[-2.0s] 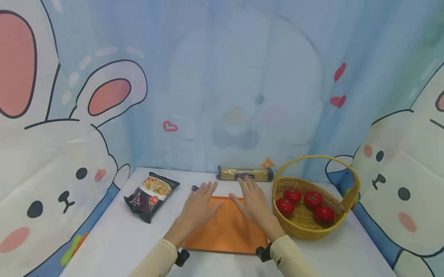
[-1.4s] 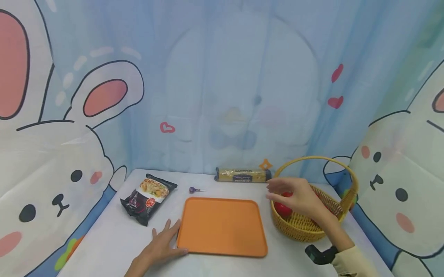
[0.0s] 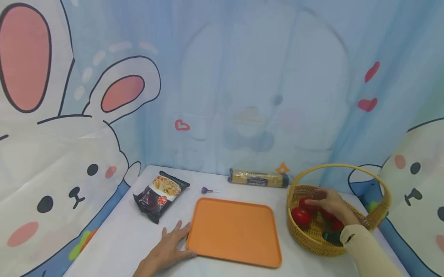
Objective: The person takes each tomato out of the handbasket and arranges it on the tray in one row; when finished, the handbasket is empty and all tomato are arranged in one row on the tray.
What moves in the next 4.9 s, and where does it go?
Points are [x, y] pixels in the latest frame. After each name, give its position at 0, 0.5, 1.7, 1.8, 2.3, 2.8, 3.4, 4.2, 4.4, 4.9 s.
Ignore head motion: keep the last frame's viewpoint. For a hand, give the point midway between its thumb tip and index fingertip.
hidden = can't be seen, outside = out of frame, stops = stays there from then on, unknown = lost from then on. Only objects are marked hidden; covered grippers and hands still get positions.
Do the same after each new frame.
red tomato: [309, 205] [308, 205] [299, 201] [289, 202] [239, 205] [216, 214] [205, 219] [203, 218] stops
right hand: [320, 194] [318, 199] [307, 195] [299, 195] [251, 199] [226, 207] [216, 211] [215, 212] [215, 212] [230, 204]

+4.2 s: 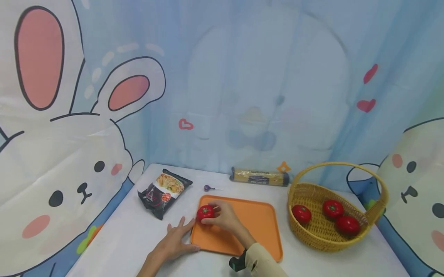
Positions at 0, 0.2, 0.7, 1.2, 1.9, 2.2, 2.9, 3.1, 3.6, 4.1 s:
red tomato: [301, 215] [301, 215] [301, 215] [301, 215] [301, 215] [301, 212] [304, 211] [306, 208] [306, 210] [281, 212]
right hand: [218, 209] [218, 209] [233, 201] [309, 199] [313, 204] [310, 208] [314, 204] [315, 202] [314, 205] [289, 205]

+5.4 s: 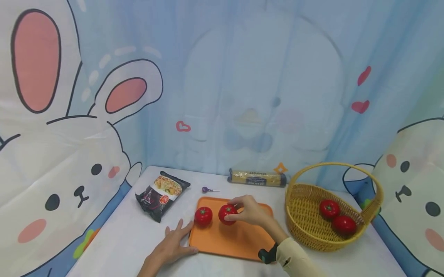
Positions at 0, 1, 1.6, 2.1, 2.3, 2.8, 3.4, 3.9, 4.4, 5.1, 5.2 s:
red tomato: [330, 209] [330, 209] [330, 209] [330, 209] [330, 209] [330, 209] [322, 207] [311, 206] [302, 203] [295, 205] [292, 207]
right hand: [238, 208] [233, 212] [234, 210] [276, 192] [300, 191] [331, 192] [330, 201] [319, 201] [311, 197] [303, 200] [300, 202]

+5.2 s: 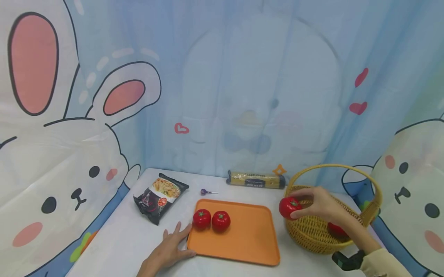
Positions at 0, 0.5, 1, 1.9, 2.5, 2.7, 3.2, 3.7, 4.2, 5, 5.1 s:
red tomato: [290, 209] [267, 220] [245, 225] [242, 223] stops
red tomato: [339, 229] [339, 229] [339, 229] [339, 229] [339, 229] [339, 229] [339, 229] [339, 229] [315, 220] [300, 218] [300, 219]
right hand: [299, 204] [275, 215] [257, 220] [253, 218] [251, 218] [252, 217] [269, 216] [326, 208] [321, 195] [309, 202] [309, 207]

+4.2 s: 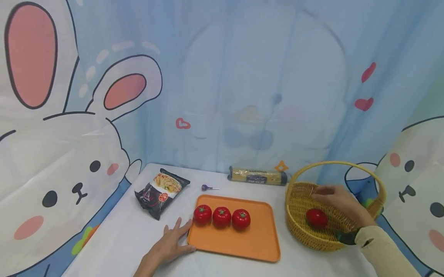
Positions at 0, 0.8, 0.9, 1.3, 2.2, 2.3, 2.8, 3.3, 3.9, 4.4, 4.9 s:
red tomato: [317, 218] [301, 216] [301, 216] [300, 210] [302, 214] [302, 213] [301, 212] [303, 206] [297, 209] [275, 211] hidden
right hand: [323, 193] [310, 200] [311, 204] [309, 202] [311, 208] [311, 209] [309, 207] [308, 203] [303, 206] [282, 208] unknown

